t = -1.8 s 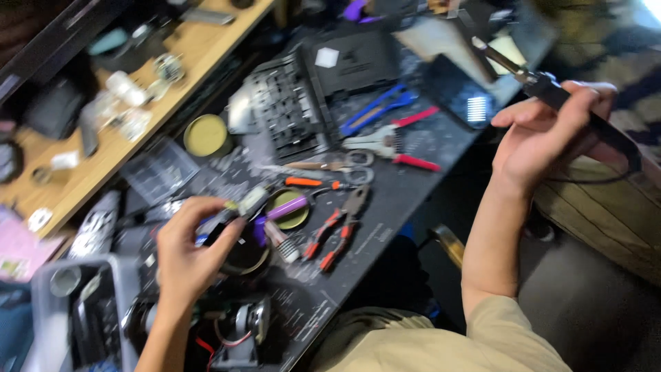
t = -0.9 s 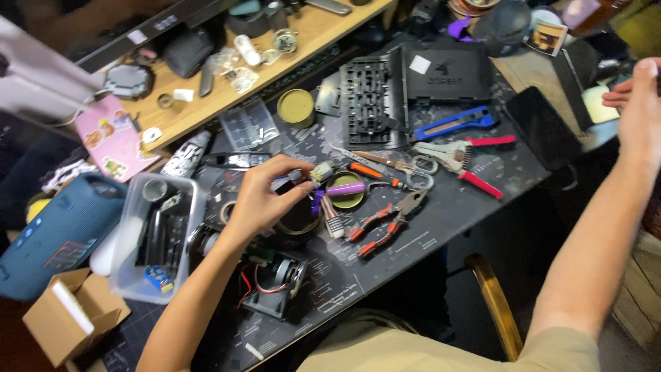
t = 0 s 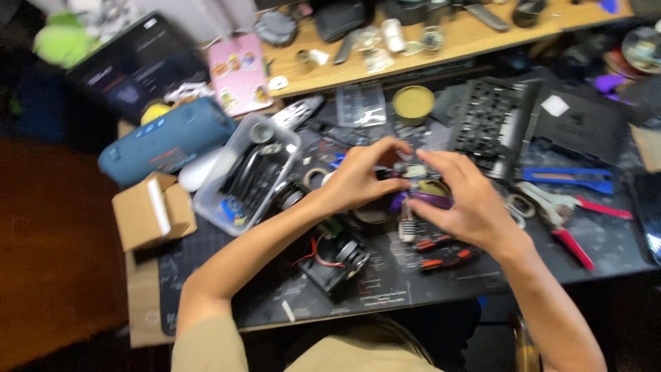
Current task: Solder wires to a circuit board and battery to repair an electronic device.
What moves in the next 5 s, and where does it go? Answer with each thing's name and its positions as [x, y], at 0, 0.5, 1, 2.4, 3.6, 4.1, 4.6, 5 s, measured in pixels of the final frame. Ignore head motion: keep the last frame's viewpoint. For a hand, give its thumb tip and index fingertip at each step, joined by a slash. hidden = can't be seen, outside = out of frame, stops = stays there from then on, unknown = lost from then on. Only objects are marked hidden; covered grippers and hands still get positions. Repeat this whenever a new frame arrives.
open black speaker housing with wires: [322, 240] [322, 240] [322, 240] [324, 233] [318, 231] [316, 233] [311, 232] [312, 224]
small narrow circuit board: hidden hidden hidden [294, 261] [291, 266] [285, 265] [273, 240] [271, 233]
left hand: [410, 185]/[409, 155] [384, 187]/[390, 134] [383, 187]/[377, 129] [297, 251]/[296, 251] [285, 257]/[300, 248] [296, 252]/[297, 247] [272, 246]/[277, 245] [292, 261]/[290, 258]
right hand: [411, 203]/[420, 152] [416, 180]/[418, 170] [414, 185]/[414, 170] [346, 239]/[339, 235] [317, 243]/[316, 241] [313, 245]/[311, 239] [306, 225]/[302, 223] [305, 231]/[303, 216]

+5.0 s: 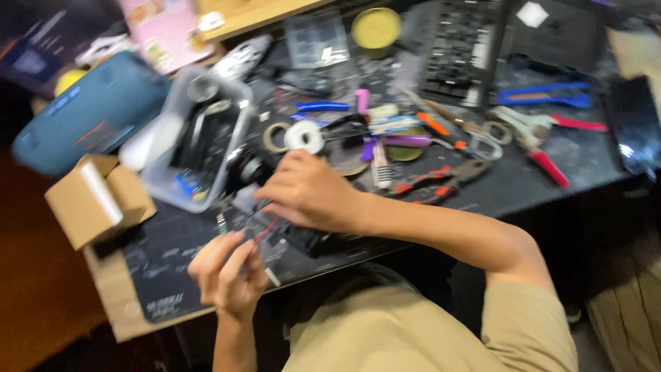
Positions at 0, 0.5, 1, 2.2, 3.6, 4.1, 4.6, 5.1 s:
open black speaker housing with wires: [271, 202] [291, 205] [282, 222] [263, 246] [260, 258] [271, 262] [283, 263] [266, 276]
white solder wire spool: [304, 137] [304, 137] [304, 137] [304, 137] [413, 57] [380, 82] [420, 72] [420, 72]
left hand: [252, 249]/[249, 245] [272, 265]/[272, 259] [279, 302]/[281, 295] [295, 257]/[295, 259] [250, 224]/[256, 223] [252, 244]/[248, 242] [219, 286]/[212, 285] [253, 303]/[255, 299]
right hand: [265, 210]/[259, 195] [411, 137]/[405, 128] [341, 166]/[330, 129] [358, 181]/[340, 166] [403, 71]/[402, 32] [371, 107]/[373, 62] [439, 70]/[435, 61] [293, 291]/[267, 258]

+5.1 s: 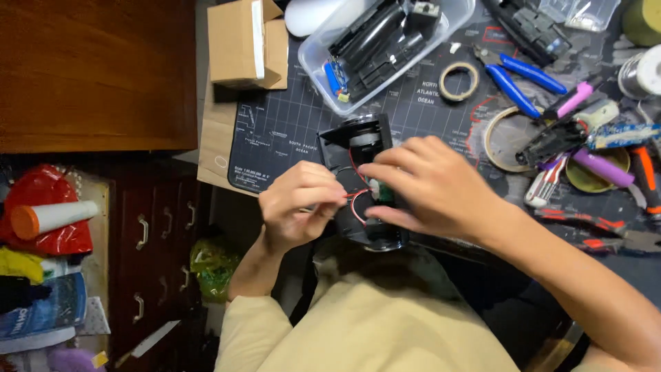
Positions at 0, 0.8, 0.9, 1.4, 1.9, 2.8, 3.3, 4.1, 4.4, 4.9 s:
black soldering iron: hidden hidden hidden hidden hidden hidden outside outside [610, 306] [486, 283]
open black speaker housing with wires: [362, 183] [376, 183] [378, 184] [374, 181] [372, 179] [395, 175] [389, 180] [384, 181] stops
small narrow circuit board: hidden [325, 174] [329, 164] [332, 164] [349, 169] hidden hidden [386, 187] [405, 179] [408, 200]
left hand: [340, 199]/[342, 197] [336, 190]/[335, 171] [337, 182]/[336, 170] [324, 156]/[328, 159] [336, 163]/[341, 167] [338, 165]/[346, 171] [394, 162]/[415, 151] [387, 188]/[395, 178] [386, 187]/[395, 174] [390, 205]/[395, 193]
right hand: [367, 214]/[363, 169] [366, 174]/[352, 165] [372, 178]/[354, 166] [386, 192]/[366, 173] [387, 192]/[376, 180] [364, 180]/[357, 174] outside outside outside [502, 319]/[513, 307]

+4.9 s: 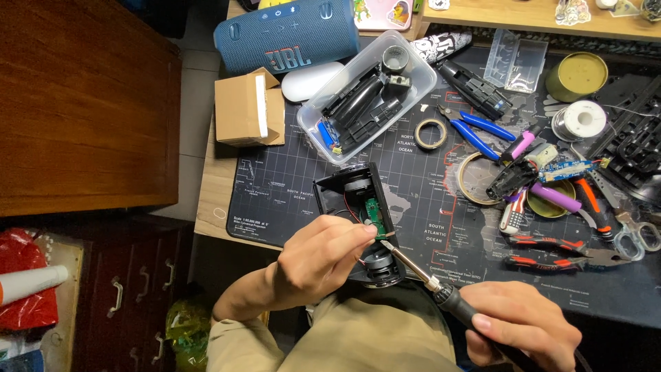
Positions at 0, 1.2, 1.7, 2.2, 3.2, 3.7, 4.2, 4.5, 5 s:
black soldering iron: [454, 304] [453, 307] [468, 307] [437, 320] [526, 296] outside outside outside outside
small narrow circuit board: [380, 235] [379, 240] [357, 253] [359, 256] [272, 183] hidden hidden hidden hidden
left hand: [366, 241]/[368, 230] [359, 245]/[365, 240] [351, 260]/[351, 248] [351, 262]/[352, 251] [262, 187]/[263, 183] [301, 219]/[299, 207] [290, 226]/[296, 226] [295, 232]/[292, 218] [341, 240]/[341, 232]
right hand: [472, 335]/[478, 322] [467, 336]/[472, 326] [484, 346]/[494, 327] [448, 352]/[456, 334] [531, 322]/[523, 299] outside outside outside outside

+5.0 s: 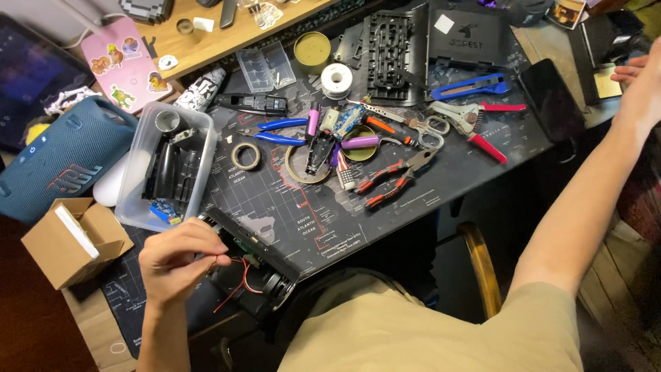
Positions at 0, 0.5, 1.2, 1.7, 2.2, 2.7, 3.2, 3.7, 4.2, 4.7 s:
black soldering iron: outside [649, 44] hidden hidden hidden hidden hidden hidden hidden hidden
blue-handled flush cutters: [277, 131] [277, 131] [277, 131] [277, 131] [278, 145] [259, 241] [233, 256] [235, 263] [272, 211] [292, 229]
short red wire piece: hidden hidden hidden hidden hidden [215, 280] [216, 279] [215, 279] [193, 296] [250, 237]
left hand: [229, 259]/[223, 252] [238, 235]/[231, 231] [238, 271]/[228, 266] [237, 273]/[225, 281] [214, 274]/[213, 280] [213, 281]/[206, 278] [211, 278]/[204, 278] [210, 278]/[205, 276] [188, 295]/[185, 299] [250, 235]/[253, 237]
right hand: [657, 41]/[627, 61] outside [620, 74]/[598, 84] [413, 132]/[409, 123] [295, 151]/[289, 132] [275, 242]/[296, 226] [242, 269]/[263, 246] [244, 267]/[270, 246] [275, 225]/[305, 208] [292, 251]/[301, 235]

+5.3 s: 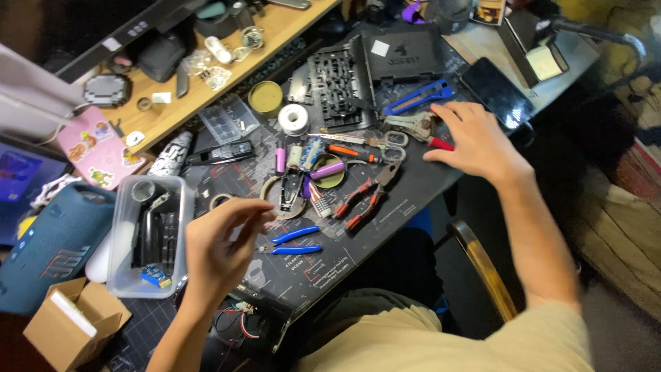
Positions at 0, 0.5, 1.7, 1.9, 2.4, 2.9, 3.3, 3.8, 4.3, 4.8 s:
red-handled wire stripper: [423, 128] [365, 198] [270, 215] [268, 216] [266, 223] [268, 219] [268, 216] [267, 223] stops
short red wire piece: [273, 211] [269, 213] [236, 205] [234, 209] [232, 213] stops
left hand: [269, 219]/[270, 208] [265, 214]/[270, 211] [232, 209]/[236, 205] [232, 210]/[234, 208] [232, 215]/[232, 215] [224, 212]/[225, 210] [222, 210]/[227, 205] [228, 211]/[229, 211] stops
right hand: [422, 156]/[434, 104] [368, 231]/[326, 203] [276, 244]/[250, 233] [278, 248]/[253, 237] [274, 252]/[256, 245] [271, 251]/[272, 258] [270, 247]/[265, 253] [271, 251]/[260, 246] [272, 253]/[259, 249] [271, 256]/[264, 259]

